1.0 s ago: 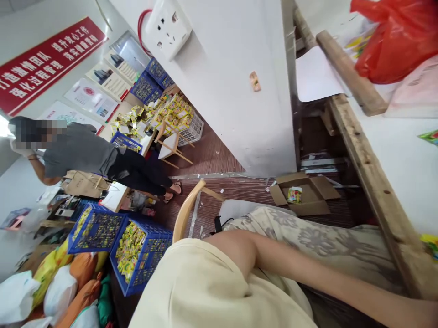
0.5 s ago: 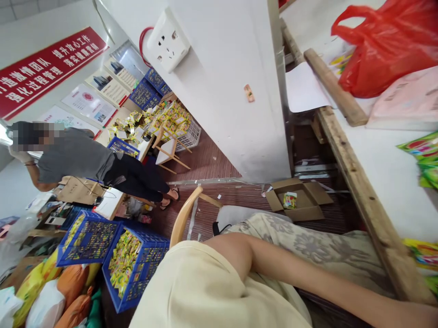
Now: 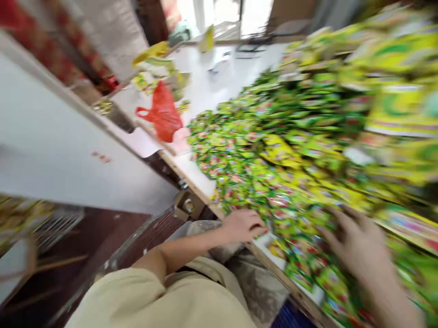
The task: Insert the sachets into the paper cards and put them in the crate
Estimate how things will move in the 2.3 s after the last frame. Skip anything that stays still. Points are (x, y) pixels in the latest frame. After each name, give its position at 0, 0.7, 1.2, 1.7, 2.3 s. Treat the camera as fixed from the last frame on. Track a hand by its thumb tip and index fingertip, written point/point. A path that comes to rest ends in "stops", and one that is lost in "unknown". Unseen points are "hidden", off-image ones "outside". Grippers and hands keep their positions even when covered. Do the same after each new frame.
small yellow sachet: hidden hidden hidden (328, 229) (320, 219)
left hand: (267, 230)/(265, 231) (266, 221)/(278, 215) (313, 219)/(317, 208) (317, 212)/(314, 208) (314, 206)/(309, 206)
right hand: (318, 220)/(322, 207) (382, 227)/(389, 215) (334, 212)/(346, 204) (335, 240)/(328, 234) (324, 230)/(325, 234)

